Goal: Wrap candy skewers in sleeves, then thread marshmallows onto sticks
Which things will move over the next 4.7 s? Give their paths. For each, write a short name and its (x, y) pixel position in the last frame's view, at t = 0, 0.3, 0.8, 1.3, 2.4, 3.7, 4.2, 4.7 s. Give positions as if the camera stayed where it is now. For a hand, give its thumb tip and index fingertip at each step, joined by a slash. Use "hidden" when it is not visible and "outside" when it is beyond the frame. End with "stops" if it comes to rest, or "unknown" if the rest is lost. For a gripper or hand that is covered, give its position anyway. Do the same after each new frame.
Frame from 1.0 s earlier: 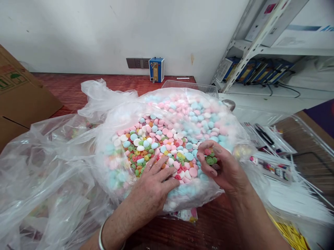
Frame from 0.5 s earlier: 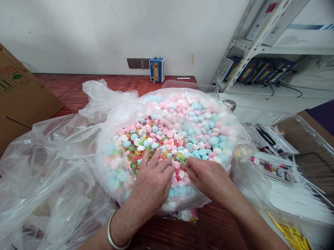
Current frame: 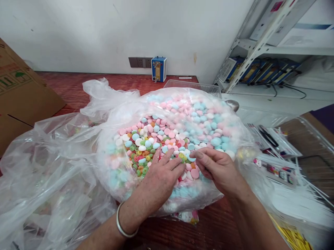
small white plastic bag: (105, 98) (105, 98) (105, 98) (105, 98) (105, 98) (81, 102) (97, 111) (97, 115)
few green and red gummies: hidden hidden (204, 160) hidden hidden (134, 93) hidden hidden
left hand: (178, 173)/(186, 168) (164, 163)/(167, 159) (161, 163)/(165, 155) (162, 165)/(165, 159) (165, 170)/(169, 165) (61, 118)/(63, 114) (59, 137)/(64, 128) (57, 129)/(60, 127)
right hand: (196, 154)/(195, 162) (184, 167)/(182, 171) (193, 157)/(193, 164) (183, 161)/(186, 165) (179, 157)/(182, 163) (114, 80)/(129, 88) (91, 111)/(94, 108) (112, 125)/(113, 121)

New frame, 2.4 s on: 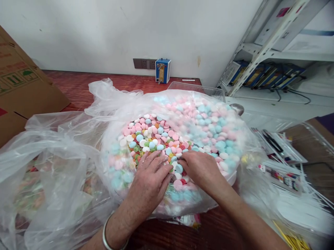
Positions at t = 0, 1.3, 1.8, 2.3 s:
small white plastic bag: (110, 99) (86, 101) (101, 110) (101, 114)
left hand: (169, 172)/(173, 167) (67, 117)/(69, 113) (64, 135)/(69, 127) (63, 127)/(65, 125)
right hand: (183, 159)/(186, 165) (122, 81)/(136, 89) (95, 110)/(99, 108) (116, 124)/(117, 121)

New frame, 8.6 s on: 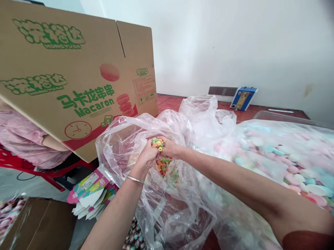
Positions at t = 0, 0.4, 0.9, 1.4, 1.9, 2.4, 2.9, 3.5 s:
clear plastic bag of gummy rings: (154, 177) (154, 177) (154, 177) (154, 177) (154, 177) (157, 175) (161, 178) (158, 166)
handful of colorful gummy rings: (158, 144) (161, 146) outside (256, 172) (283, 193) hidden hidden hidden
right hand: (154, 151)/(154, 144) (156, 148)/(156, 144) (332, 198)/(306, 162) (257, 185)/(247, 160) (289, 176)/(268, 162) unknown

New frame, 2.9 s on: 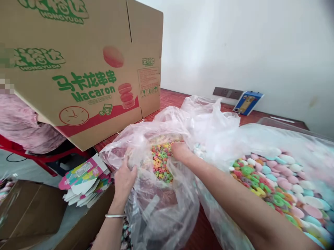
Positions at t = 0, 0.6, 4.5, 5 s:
clear plastic bag of gummy rings: (157, 174) (157, 162) (156, 145) (156, 156)
left hand: (137, 164)/(129, 156) (144, 153)/(138, 144) (163, 171)/(167, 173) (159, 167)/(158, 170)
right hand: (162, 149)/(162, 144) (154, 173)/(152, 154) (178, 137)/(181, 128) unknown

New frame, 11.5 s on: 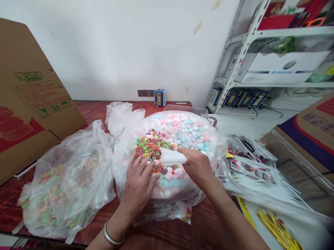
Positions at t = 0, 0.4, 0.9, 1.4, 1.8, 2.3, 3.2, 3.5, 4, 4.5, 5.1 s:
bundle of white sticks: (172, 157) (164, 161) (172, 161) (176, 169) stops
single white stick: hidden hidden hidden hidden hidden hidden (158, 171) (158, 173) (204, 148) (198, 156) (192, 154)
left hand: (154, 175)/(155, 163) (159, 172)/(159, 155) (164, 166)/(166, 153) unknown
right hand: (184, 158)/(182, 162) (174, 164)/(171, 164) (181, 148)/(181, 145) (191, 140)/(191, 137) (185, 181)/(183, 174) (188, 189)/(184, 184) (170, 172)/(167, 174) (169, 176)/(166, 176) (200, 153)/(202, 152) (191, 154)/(191, 160) (181, 153)/(181, 156)

